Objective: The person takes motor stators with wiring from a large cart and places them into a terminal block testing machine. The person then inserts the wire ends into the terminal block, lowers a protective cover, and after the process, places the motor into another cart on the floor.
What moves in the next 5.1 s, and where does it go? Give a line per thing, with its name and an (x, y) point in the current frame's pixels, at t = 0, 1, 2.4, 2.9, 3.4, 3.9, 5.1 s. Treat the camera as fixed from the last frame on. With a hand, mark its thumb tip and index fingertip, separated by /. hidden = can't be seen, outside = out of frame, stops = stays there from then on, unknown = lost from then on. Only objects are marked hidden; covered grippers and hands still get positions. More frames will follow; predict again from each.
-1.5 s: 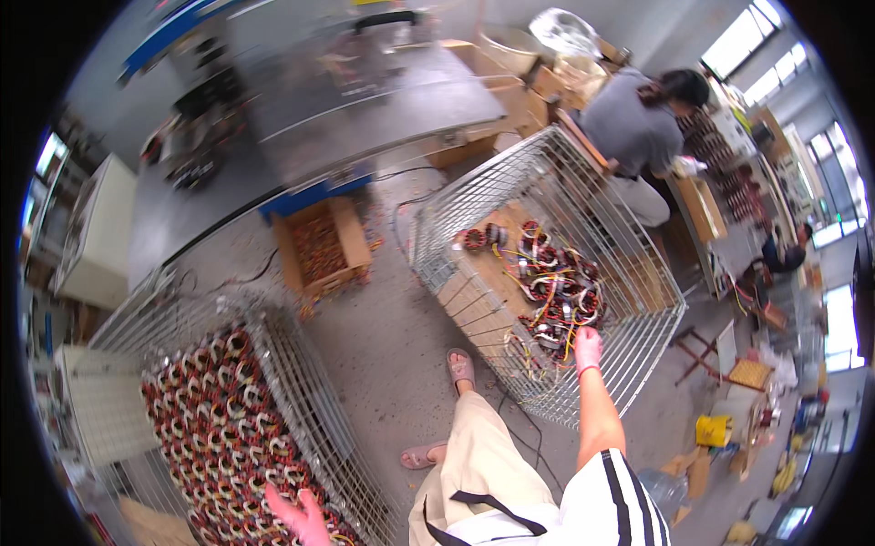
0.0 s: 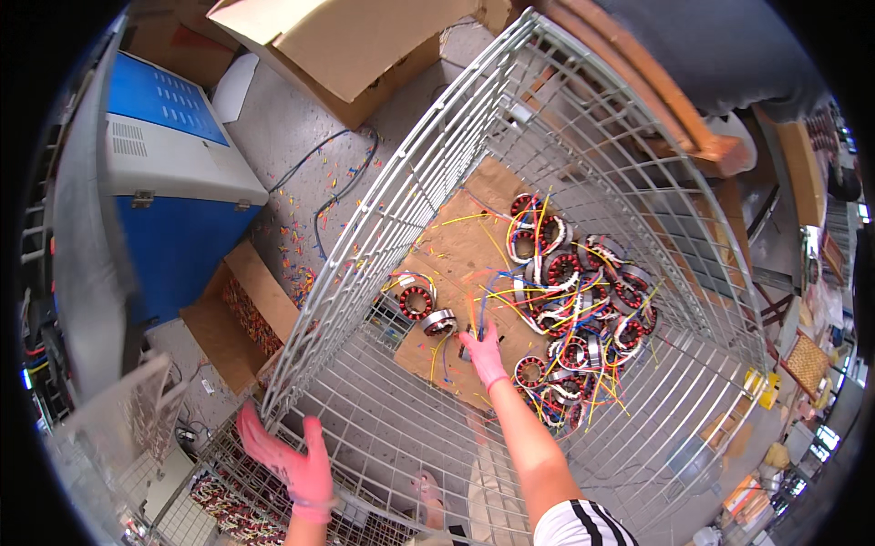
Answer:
motor stator with colored wires: (473, 347) hidden hidden (55, 413) stops

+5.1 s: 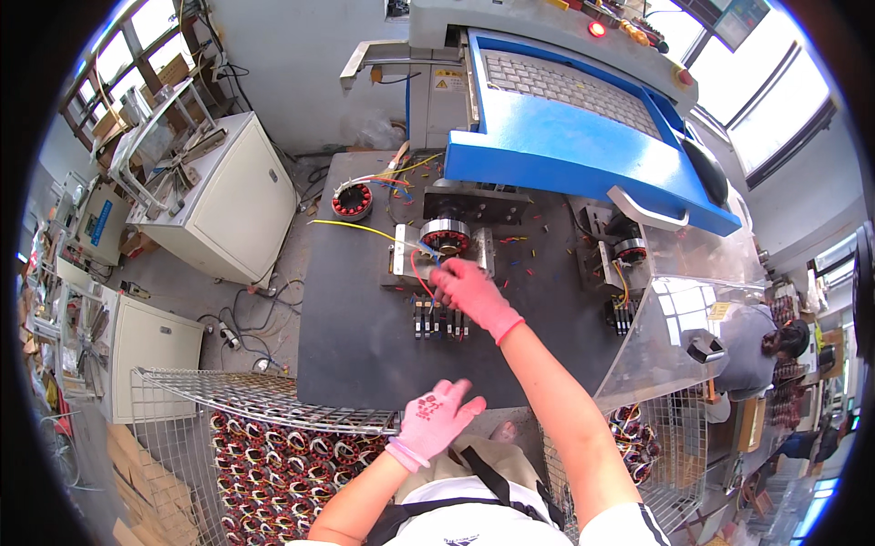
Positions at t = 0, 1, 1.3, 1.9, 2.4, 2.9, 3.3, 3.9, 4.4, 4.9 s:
clear protective cover with yellow label: (688, 314) (688, 314) (688, 314) (688, 314) (688, 314) (688, 314) (688, 314) (689, 311) (601, 293) (472, 315)
left hand: (479, 406)/(463, 388) (415, 360)/(402, 334) (373, 287)/(355, 273) (317, 212)/(325, 208) (435, 344)/(428, 322) (435, 366)/(426, 333) (428, 365)/(422, 334) (385, 343)/(372, 329) (500, 430)/(486, 415) (586, 423)/(583, 400)
right hand: (434, 272)/(436, 282) (493, 326)/(452, 319) unknown

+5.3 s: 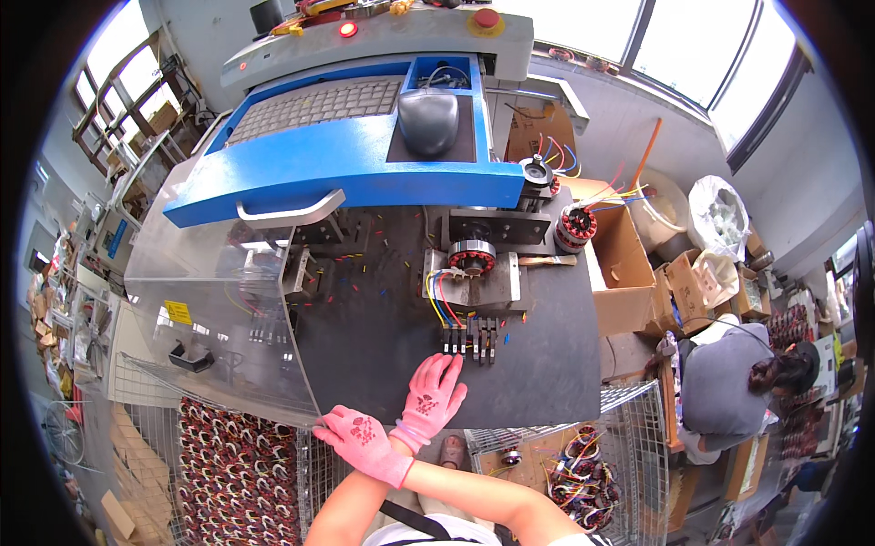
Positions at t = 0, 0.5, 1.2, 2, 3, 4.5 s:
motor stator with colored wires: (473, 257) (473, 257) (423, 472) outside (192, 482) (192, 475)
left hand: (461, 389)/(458, 359) (460, 388)/(460, 365) (379, 443)/(429, 429) outside outside outside
right hand: (321, 431)/(323, 423) (447, 305)/(443, 290) (426, 418)/(414, 402) outside (198, 488)/(200, 480) (190, 477)/(198, 475)

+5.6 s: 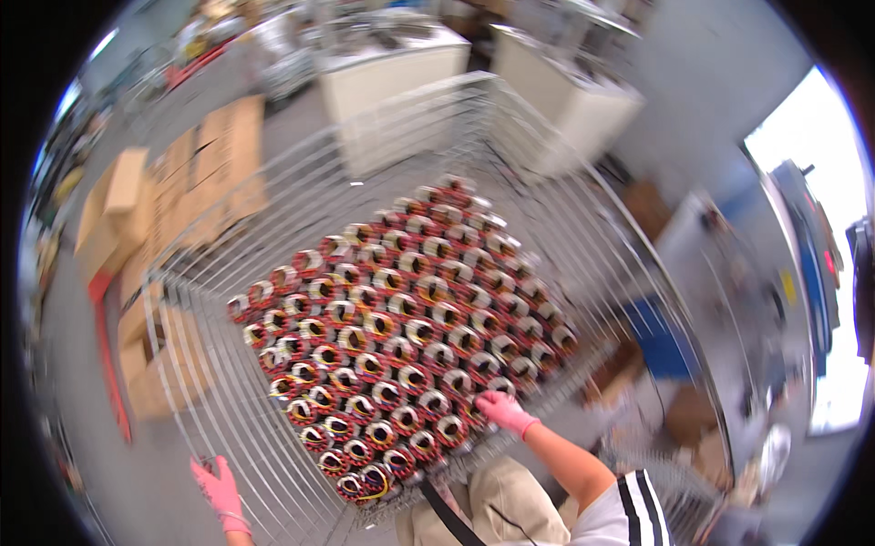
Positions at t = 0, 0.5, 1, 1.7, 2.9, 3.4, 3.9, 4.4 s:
motor stator with colored wires: hidden (613, 486) (613, 486) (619, 492) (735, 496) (756, 464) (771, 403) (772, 367)
left hand: (216, 461)/(191, 455) (427, 472)/(420, 448) (677, 474)/(688, 456) (669, 468)/(686, 451) (690, 347)/(690, 371) (761, 426)/(755, 419) (755, 415)/(752, 408) (754, 394)/(751, 388)
right hand: (478, 402)/(478, 403) outside (608, 513)/(602, 511) (619, 497)/(615, 492) (740, 482)/(736, 476) (759, 459)/(756, 454) (764, 404)/(769, 398) (768, 372)/(774, 364)

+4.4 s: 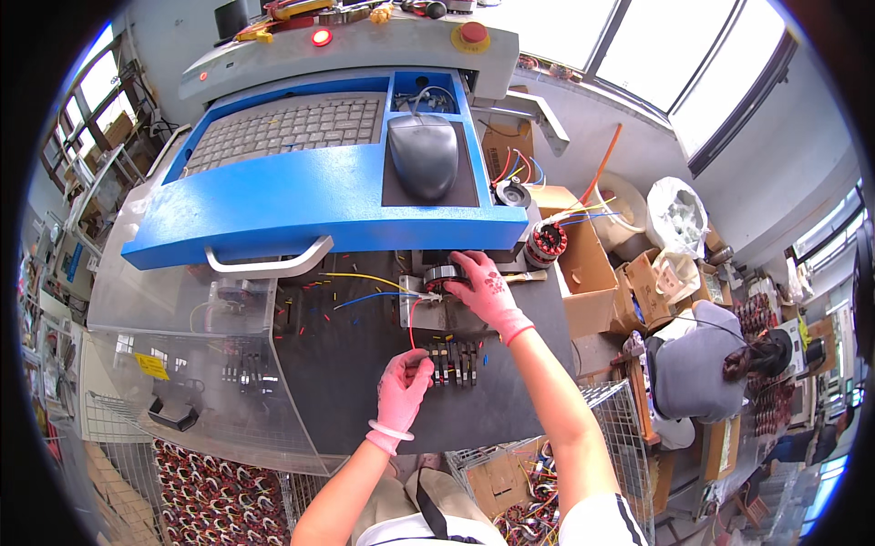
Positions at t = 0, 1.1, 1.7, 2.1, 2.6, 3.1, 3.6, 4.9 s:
clear protective cover with yellow label: (191, 355) (191, 355) (191, 355) (191, 355) (191, 355) (191, 355) (191, 355) (458, 322)
left hand: (428, 366)/(424, 354) (433, 389)/(420, 366) (438, 403)/(431, 380) (434, 413)/(429, 383) (310, 283)/(334, 268) (440, 415)/(428, 383) (434, 415)/(425, 383) (302, 354)/(298, 337)
right hand: (452, 284)/(457, 256) (438, 346)/(442, 341) (436, 334)/(440, 335) (434, 341)/(444, 335) (429, 335)/(427, 341) (435, 344)/(443, 343) (426, 346)/(435, 340) (618, 412)/(585, 427)

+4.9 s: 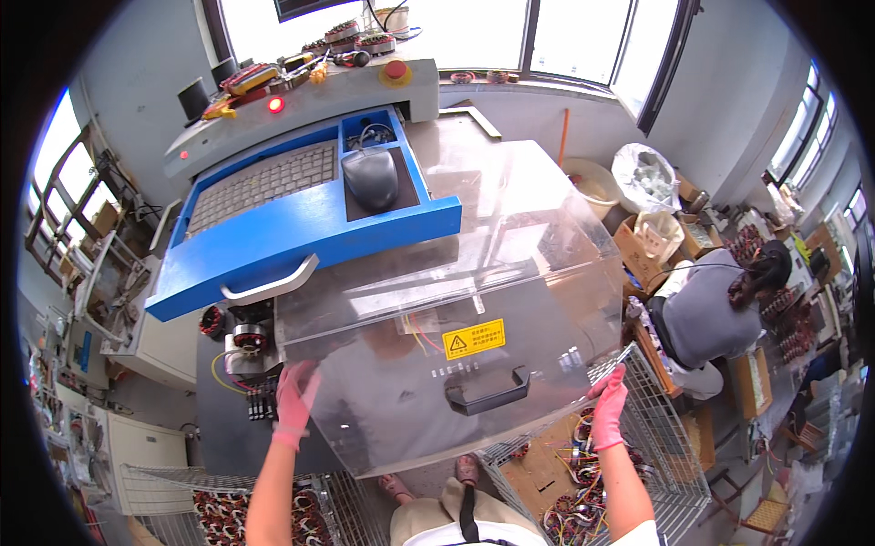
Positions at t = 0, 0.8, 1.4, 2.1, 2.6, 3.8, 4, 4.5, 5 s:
motor stator with colored wires: (250, 337) (250, 337) (250, 337) (241, 340) (244, 499) outside outside outside outside
clear protective cover with yellow label: (451, 321) (465, 338) (452, 342) (452, 342) (452, 342) (452, 342) (452, 342) hidden hidden
left hand: (318, 379)/(313, 366) (422, 301)/(419, 270) (284, 416)/(269, 398) (292, 431)/(276, 408) (230, 506)/(248, 466) outside outside unknown
right hand: (625, 368)/(598, 392) (629, 375)/(605, 397) (482, 461)/(463, 452) (249, 335)/(255, 321) (242, 476)/(237, 455) outside outside outside outside

